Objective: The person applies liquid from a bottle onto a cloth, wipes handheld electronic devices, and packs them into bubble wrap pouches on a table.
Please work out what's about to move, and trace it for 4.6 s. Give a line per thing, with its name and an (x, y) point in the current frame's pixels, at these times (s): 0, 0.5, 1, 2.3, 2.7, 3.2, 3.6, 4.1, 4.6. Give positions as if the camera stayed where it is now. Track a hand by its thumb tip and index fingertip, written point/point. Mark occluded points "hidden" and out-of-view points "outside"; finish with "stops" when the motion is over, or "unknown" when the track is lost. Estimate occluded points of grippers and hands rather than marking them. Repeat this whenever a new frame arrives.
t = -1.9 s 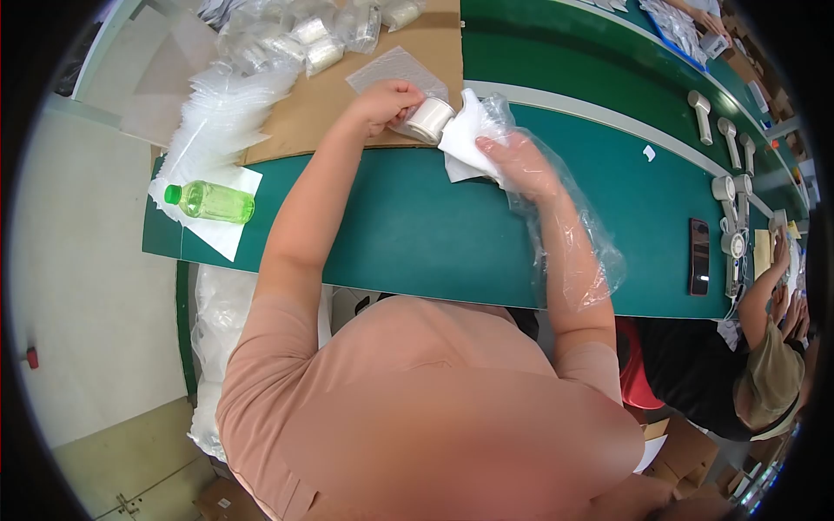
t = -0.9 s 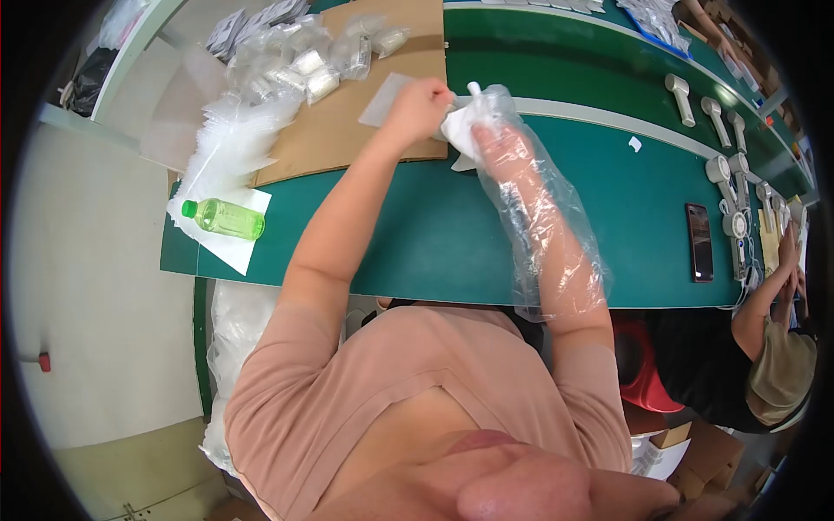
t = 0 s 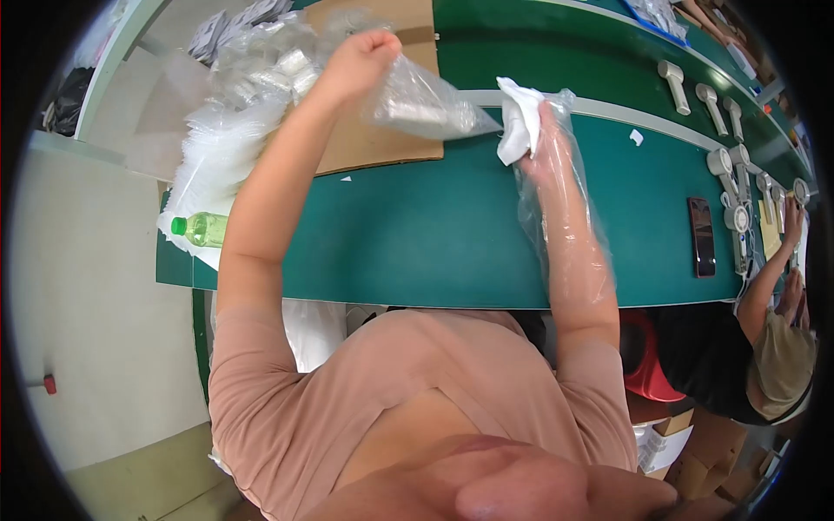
white wiping cloth: (517, 120) (503, 122) (504, 127) (683, 88) (669, 77) (646, 76) (557, 72) (468, 130) (511, 125)
white handheld fan: (424, 111) (356, 71) (387, 10) (378, 14) stops
clear bubble wrap pouch: (427, 104) (360, 69) (388, 10) (380, 14) stops
white handheld fan: (674, 86) (674, 86) (674, 86) (674, 86) (657, 72) (668, 70) (594, 59) (493, 117) (509, 155)
bunch of bagged fans: (349, 29) (349, 29) outside stops
left hand: (397, 47)/(400, 52) (348, 106)/(347, 83) (382, 32)/(381, 21) (378, 96)/(368, 78) (377, 96)/(368, 79) (376, 96)/(364, 83) (443, 118)/(441, 106) (479, 160)/(472, 152) (483, 185)/(483, 170)
right hand: (545, 102)/(528, 100) (526, 104)/(514, 111) (525, 109)/(514, 115) (708, 112)/(688, 79) (673, 72)/(683, 86) (657, 64)/(656, 68) (620, 61)/(584, 40) (516, 106)/(480, 101) (513, 112)/(514, 112)

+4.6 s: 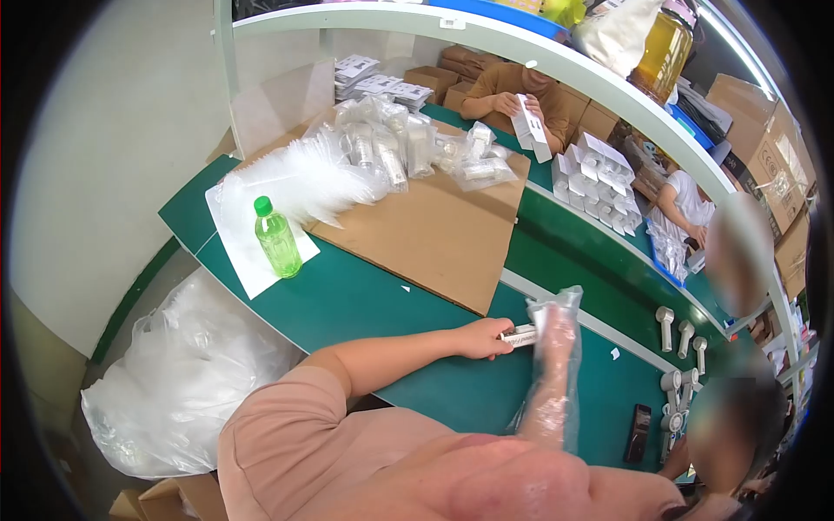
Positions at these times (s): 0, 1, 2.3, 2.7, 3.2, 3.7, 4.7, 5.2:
white wiping cloth: (543, 317) (517, 306) (502, 322) (494, 337) (511, 336) (528, 330) (502, 336) (501, 323)
white handheld fan: (524, 336) (551, 305) (503, 282) (488, 295) (508, 293) (532, 290) (510, 299) (516, 294)
clear bubble wrap pouch: hidden hidden (458, 249) (471, 247) (481, 250) (483, 253) (492, 260) (515, 256)
left hand: (511, 348)/(512, 338) (515, 343)/(511, 346) (476, 279)/(474, 281) (476, 261)/(473, 266) (476, 266)/(472, 265) (481, 287)/(478, 276) (497, 273)/(496, 272) (511, 279)/(506, 278)
right hand: (552, 308)/(549, 308) (550, 301)/(542, 298) (525, 302)/(511, 306) (508, 310)/(503, 315) (529, 306)/(519, 306) (550, 307)/(540, 309) (514, 312)/(508, 318) (524, 305)/(506, 310)

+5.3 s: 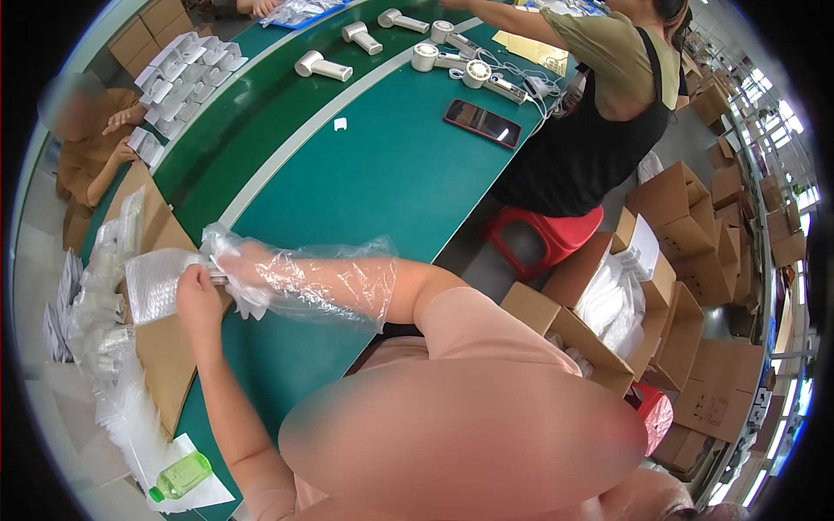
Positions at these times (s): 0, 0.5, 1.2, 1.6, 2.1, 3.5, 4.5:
white wiping cloth: (242, 281) (242, 268) (257, 204) (258, 203) (280, 156) (236, 123) (238, 190)
white handheld fan: (193, 277) (201, 258) (135, 258) (130, 304) stops
clear bubble wrap pouch: (159, 283) (181, 260) (133, 263) (131, 303) stops
white handheld fan: (323, 68) (323, 68) (323, 68) (323, 68) (323, 68) (264, 104) (235, 241)
left hand: (200, 273)/(199, 274) (208, 274)/(208, 274) (97, 262)/(102, 262) (146, 297)/(144, 298) (162, 311)/(161, 308) (189, 288)/(189, 287) (232, 280)/(241, 279)
right hand: (221, 261)/(230, 273) (220, 250)/(225, 255) (262, 170)/(250, 173) (263, 169)/(250, 175) (306, 123)/(275, 120) (276, 78)/(245, 94) (245, 187)/(227, 195)

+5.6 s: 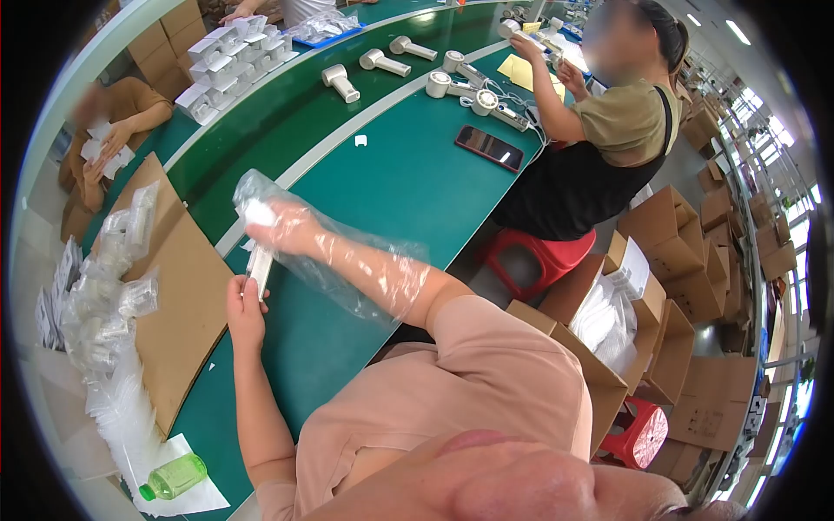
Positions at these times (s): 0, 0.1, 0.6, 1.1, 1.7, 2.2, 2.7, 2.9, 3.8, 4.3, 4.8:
white wiping cloth: (257, 215) (254, 217) (226, 250) (252, 273) (253, 267) (255, 268) (256, 290) (271, 308) (274, 311) (255, 237) (271, 222)
white handheld fan: (261, 257) (266, 253) (253, 227) (247, 215) (249, 206) (247, 207) (214, 264) (223, 302) (221, 273) (201, 258) (206, 278)
clear bubble wrap pouch: hidden hidden hidden hidden (123, 387) (164, 342) (174, 317) (186, 308) (195, 295) (202, 266) (201, 273)
left hand: (250, 279)/(254, 279) (252, 281)/(253, 277) (256, 276)/(253, 268) (185, 304)/(183, 300) (139, 370)/(135, 369) (200, 311)/(192, 317) (201, 310)/(201, 311) (196, 300)/(201, 297) (207, 264)/(206, 261) (174, 248)/(175, 245) (143, 238)/(145, 237)
right hand: (252, 227)/(256, 212) (256, 207)/(252, 210) (246, 230)/(240, 237) (248, 243)/(248, 238) (249, 238)/(252, 235) (247, 236)/(249, 237) (240, 267)/(240, 276) (244, 291)/(258, 292) (236, 282)/(244, 277) (263, 198)/(249, 214) (277, 188)/(266, 193)

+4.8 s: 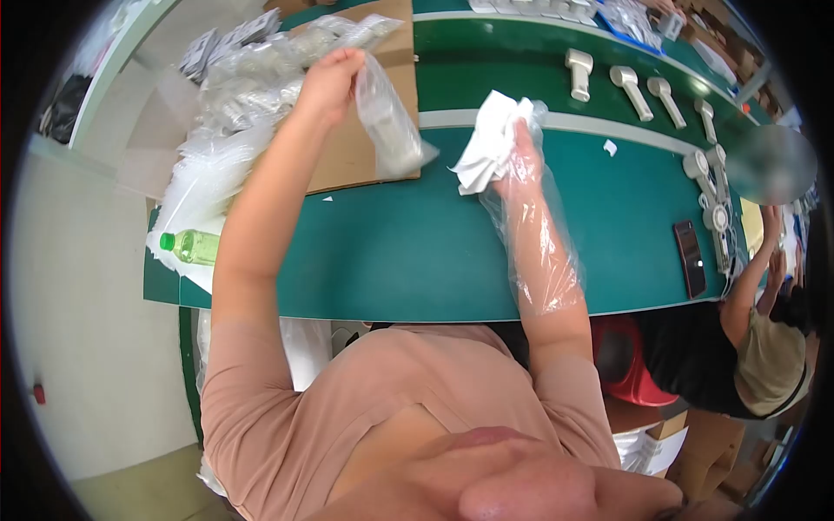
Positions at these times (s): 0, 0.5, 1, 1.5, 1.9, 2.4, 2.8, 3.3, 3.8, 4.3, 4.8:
white wiping cloth: (490, 141) (547, 133) (581, 127) (564, 86) (510, 71) (458, 125) (452, 105) (496, 132) (470, 139) (467, 161) (471, 156)
white handheld fan: (391, 130) (340, 68) stops
clear bubble wrap pouch: (390, 122) (341, 68) stops
white handheld fan: (579, 74) (579, 74) (579, 74) (556, 58) (539, 48) (422, 114) (446, 138) (471, 160) (475, 129) (494, 110) (502, 111)
left hand: (361, 53)/(364, 53) (340, 108)/(340, 108) (355, 113)/(355, 112) (364, 112)/(364, 112) (370, 110)/(370, 110) (439, 142)/(438, 137) (448, 156)/(450, 151) (458, 175)/(461, 168) (464, 172)/(462, 163) (375, 141)/(377, 138) (264, 140)/(262, 139)
right hand: (521, 120)/(505, 114) (594, 125)/(570, 103) (628, 139)/(606, 111) (559, 50)/(572, 59) (544, 50)/(534, 51) (488, 104)/(458, 97) (448, 110)/(472, 92) (489, 122)/(502, 125) (484, 128)/(479, 122) (475, 135)/(484, 129) (480, 136)/(482, 133)

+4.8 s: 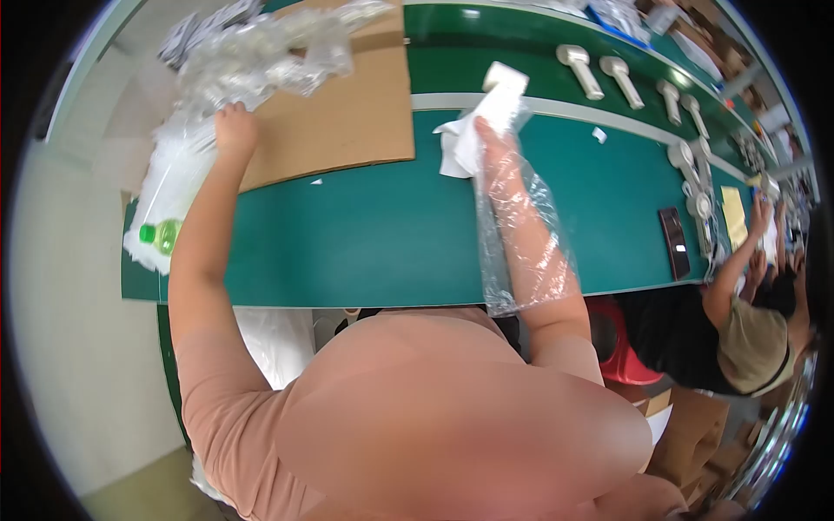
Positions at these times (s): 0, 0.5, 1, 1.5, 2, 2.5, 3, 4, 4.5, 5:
white wiping cloth: (469, 138) (465, 141) (450, 150) (439, 164) (434, 154) (445, 145) (449, 143) (500, 118) (595, 137) (592, 140)
white handheld fan: (502, 95) (491, 91) (419, 109) (403, 139) (416, 127) (427, 124) (436, 119) (464, 145) (401, 17) (327, 46)
clear bubble wrap pouch: (219, 125) (323, 126) (342, 111) (350, 105) (358, 75) (356, 89) (368, 99) (444, 150) (391, 12) (327, 47)
left hand: (248, 121)/(245, 121) (385, 132)/(362, 134) (379, 132)/(373, 132) (383, 120)/(381, 125) (402, 103)/(400, 100) (421, 109)/(415, 110) (430, 97)/(429, 99) (452, 98)/(451, 105) outside (333, 77)/(326, 54)
right hand: (480, 119)/(480, 116) (478, 120)/(471, 119) (450, 139)/(445, 146) (433, 153)/(436, 162) (431, 149)/(437, 155) (445, 137)/(446, 143) (452, 134)/(456, 140) (500, 129)/(502, 114) (635, 142)/(601, 111) (631, 140)/(595, 112)

